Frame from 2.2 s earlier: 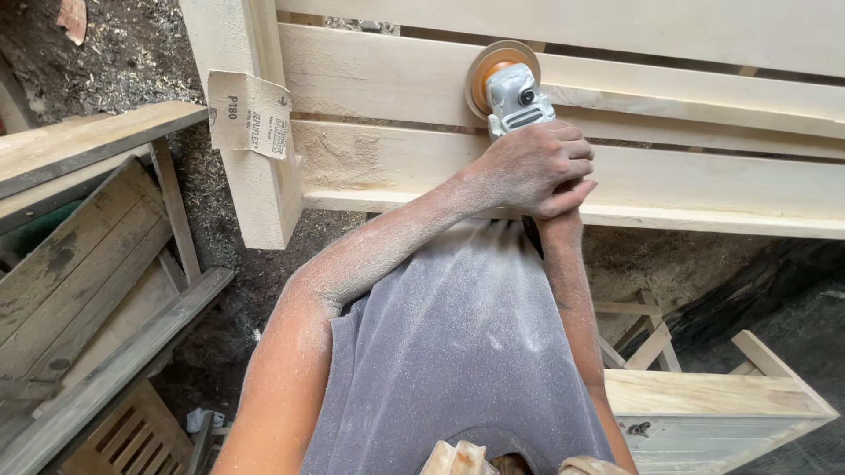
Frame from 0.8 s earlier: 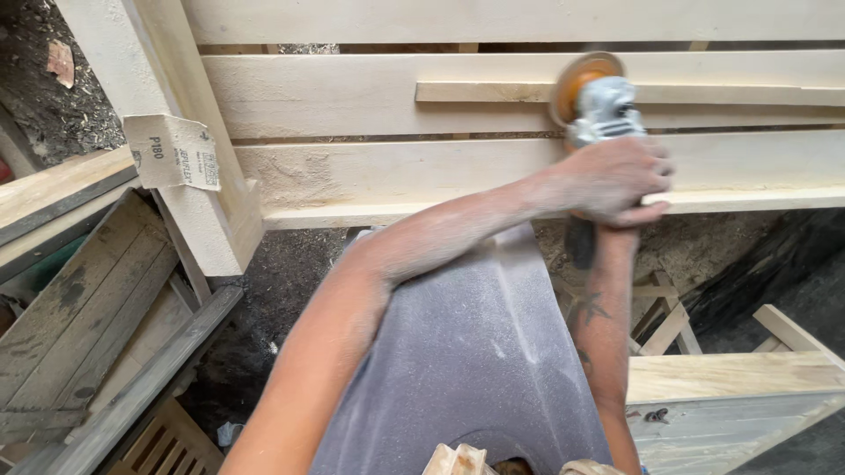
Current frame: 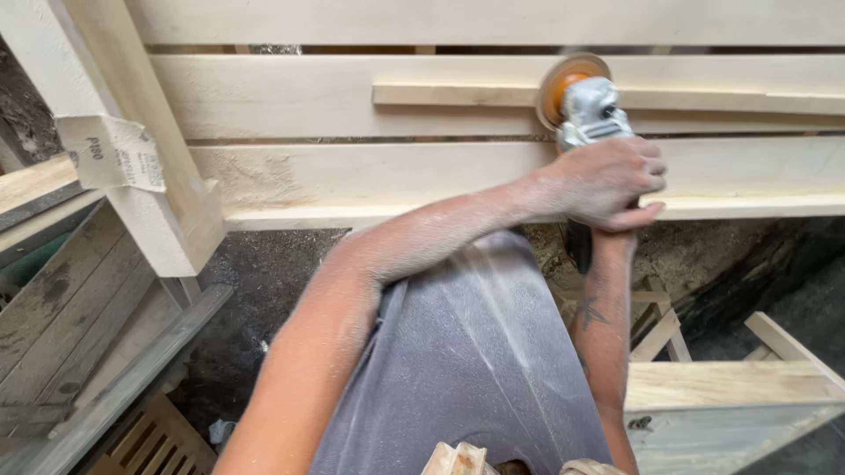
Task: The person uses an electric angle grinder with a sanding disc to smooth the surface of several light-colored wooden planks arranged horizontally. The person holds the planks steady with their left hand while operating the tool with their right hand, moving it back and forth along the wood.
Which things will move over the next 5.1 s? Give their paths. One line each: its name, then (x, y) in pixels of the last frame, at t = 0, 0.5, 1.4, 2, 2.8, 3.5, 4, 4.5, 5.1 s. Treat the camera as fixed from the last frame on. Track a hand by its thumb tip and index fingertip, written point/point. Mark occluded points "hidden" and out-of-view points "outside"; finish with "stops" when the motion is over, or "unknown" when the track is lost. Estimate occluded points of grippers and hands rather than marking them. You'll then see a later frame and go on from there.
orange and silver angle grinder: (595, 125) (620, 112) (586, 112) (701, 161) (650, 150) (628, 104) (612, 86) (683, 107) (620, 96)
long thin wooden strip: (634, 99) (634, 99) (634, 99) (634, 99) (645, 34) (616, 31) (593, 34) (635, 38) (589, 40)
left hand: (662, 204)/(638, 191) (678, 198)/(663, 182) (643, 201)/(621, 182) (521, 92)/(536, 62) (444, 42)/(435, 24) (418, 40)/(428, 23) (408, 49)/(414, 30) (373, 41)/(378, 23) (368, 42)/(371, 23)
right hand: (587, 159)/(614, 137) (571, 166)/(593, 151) (576, 151)/(593, 138) (660, 177)/(670, 169) (614, 165)/(633, 156) (598, 131)/(622, 126) (581, 115)/(604, 108) (646, 132)/(670, 125) (589, 122)/(617, 114)

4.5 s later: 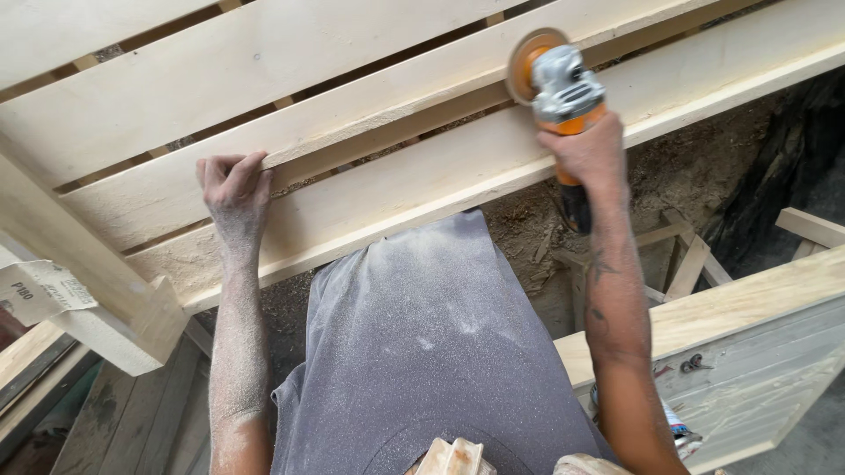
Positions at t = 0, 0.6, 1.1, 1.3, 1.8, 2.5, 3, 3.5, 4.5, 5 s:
orange and silver angle grinder: (568, 103) (497, 123) (485, 139) (450, 163) (625, 96) (624, 117) (489, 137) (609, 88) (498, 113) (586, 107)
long thin wooden strip: (469, 86) (430, 105) (489, 108) (489, 122) (483, 121) (507, 115) (513, 103) (510, 71) (422, 110) (478, 104)
left hand: (267, 171)/(261, 159) (264, 173)/(257, 160) (297, 177)/(289, 167) (306, 186)/(297, 176) (309, 192)/(300, 183) (301, 190)/(292, 181) (300, 189)/(292, 179) (271, 178)/(260, 168) (274, 174)/(268, 168) (283, 185)/(274, 177)
right hand: (542, 140)/(566, 120) (479, 159)/(505, 137) (465, 180)/(488, 157) (437, 200)/(459, 176) (595, 134)/(611, 114) (590, 150)/(608, 128) (469, 177)/(491, 150) (583, 130)/(604, 110) (479, 153)/(500, 130) (558, 147)/(579, 124)

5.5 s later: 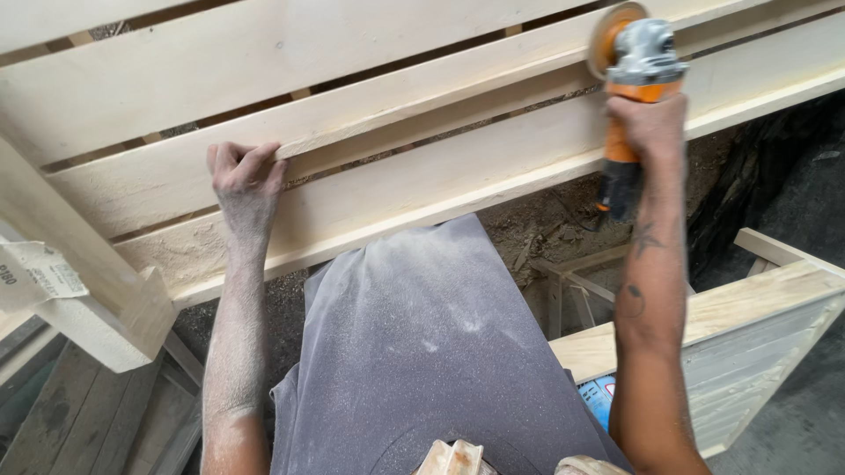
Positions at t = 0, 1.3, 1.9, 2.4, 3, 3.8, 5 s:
orange and silver angle grinder: (643, 79) (706, 64) (430, 147) (637, 88) (652, 66) (541, 131) (418, 164)
long thin wooden strip: (495, 82) (515, 77) (491, 87) (543, 65) (547, 66) (454, 116) (440, 107)
left hand: (282, 162)/(273, 152) (287, 167)/(280, 155) (296, 166)/(287, 155) (304, 156)/(295, 144) (315, 157)/(307, 147) (307, 186)/(300, 178) (311, 185)/(298, 177)
right hand: (612, 109)/(627, 94) (673, 91)/(687, 74) (416, 185)/(435, 166) (610, 119)/(629, 102) (624, 96)/(638, 75) (519, 167)/(532, 143) (409, 203)/(422, 183)

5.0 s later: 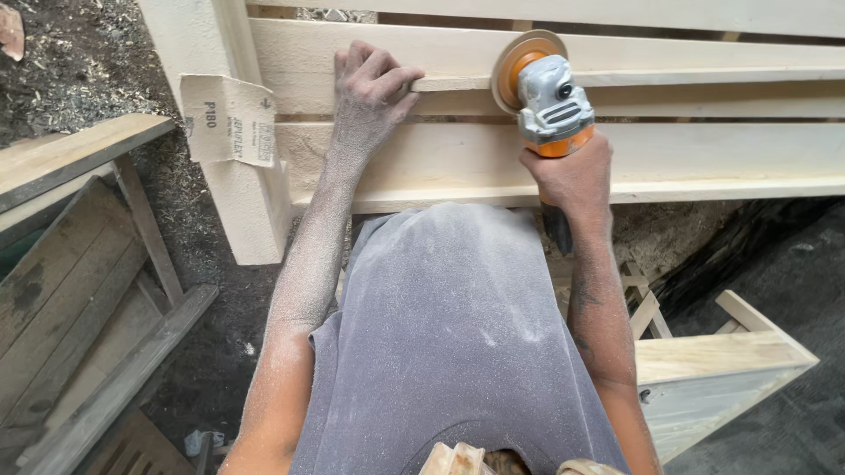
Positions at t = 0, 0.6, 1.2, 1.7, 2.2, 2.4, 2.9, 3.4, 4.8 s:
orange and silver angle grinder: (554, 123) (506, 118) (500, 124) (499, 119) (574, 120) (505, 110) (594, 126) (591, 119) (634, 113)
long thin wooden strip: (607, 77) (602, 79) (589, 80) (595, 78) (609, 73) (609, 70) (626, 79) (646, 81) (676, 83)
left hand: (421, 92)/(419, 76) (418, 90)/(416, 79) (426, 90)/(421, 75) (423, 91)/(421, 74) (427, 86)/(419, 72) (422, 85)/(416, 71) (417, 86)/(410, 73) (417, 76)/(410, 65) (399, 68)/(396, 54)
right hand: (524, 156)/(543, 143) (482, 157)/(506, 141) (481, 162)/(499, 142) (481, 159)/(504, 136) (545, 161)/(564, 139) (485, 148)/(506, 125) (562, 163)/(585, 144) (553, 155)/(578, 135) (593, 141)/(617, 123)

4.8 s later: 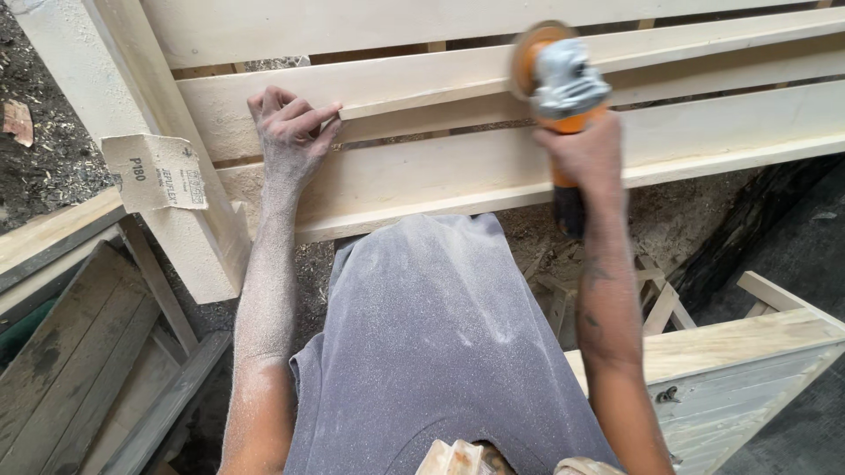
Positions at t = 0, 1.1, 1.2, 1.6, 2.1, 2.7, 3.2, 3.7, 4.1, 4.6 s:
orange and silver angle grinder: (569, 102) (681, 119) (701, 114) (701, 86) (665, 144) (623, 168) (584, 154) (575, 166) (580, 159) (564, 109)
long thin wooden strip: (601, 65) (583, 76) (586, 72) (583, 62) (575, 43) (555, 40) (554, 52) (515, 58) (519, 44) (465, 33)
left hand: (343, 117)/(336, 106) (316, 109)/(311, 94) (308, 109)/(305, 92) (330, 101)/(319, 91) (337, 84)/(317, 62) (339, 88)/(314, 65) (349, 94)/(330, 76) (274, 88)/(257, 72) (383, 72)/(367, 40) (319, 57)/(316, 36)
right hand: (538, 137)/(558, 115) (651, 144)/(670, 129) (671, 138)/(687, 125) (672, 113)/(683, 101) (633, 159)/(650, 144) (593, 185)/(607, 170) (556, 178)/(572, 161) (554, 186)/(565, 179) (556, 179)/(565, 174) (545, 134)/(558, 129)

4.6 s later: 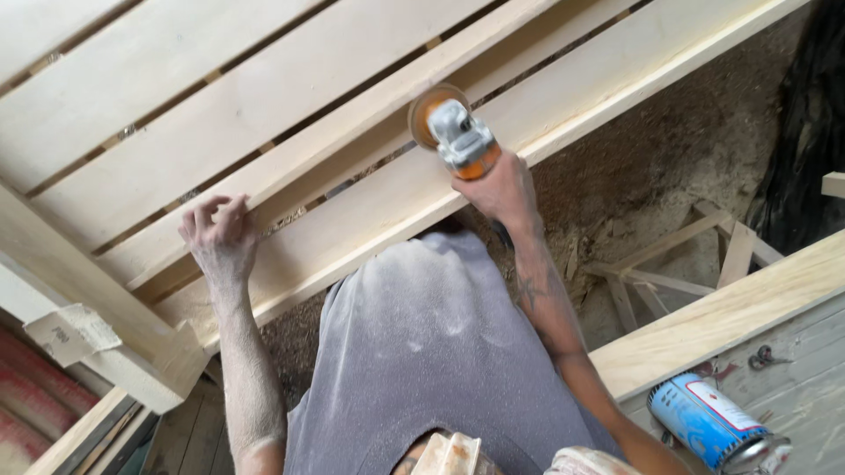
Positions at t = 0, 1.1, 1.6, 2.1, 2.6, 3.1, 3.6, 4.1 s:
orange and silver angle grinder: (465, 148) outside outside outside outside outside outside (572, 36)
long thin wooden strip: (363, 116) (407, 74) (437, 58) (418, 67) (437, 66) (445, 62) (484, 60) (470, 67)
left hand: (254, 209)/(242, 197) (320, 152)/(311, 131) (345, 137)/(331, 120) (384, 104)/(375, 86) (386, 106)/(382, 90) (398, 110)/(392, 97) (408, 124)/(399, 113) (417, 120)/(412, 108)
right hand: (456, 182)/(473, 165) outside (562, 43)/(580, 25) outside (628, 9)/outside (638, 13)/outside outside (569, 76)/(587, 43)

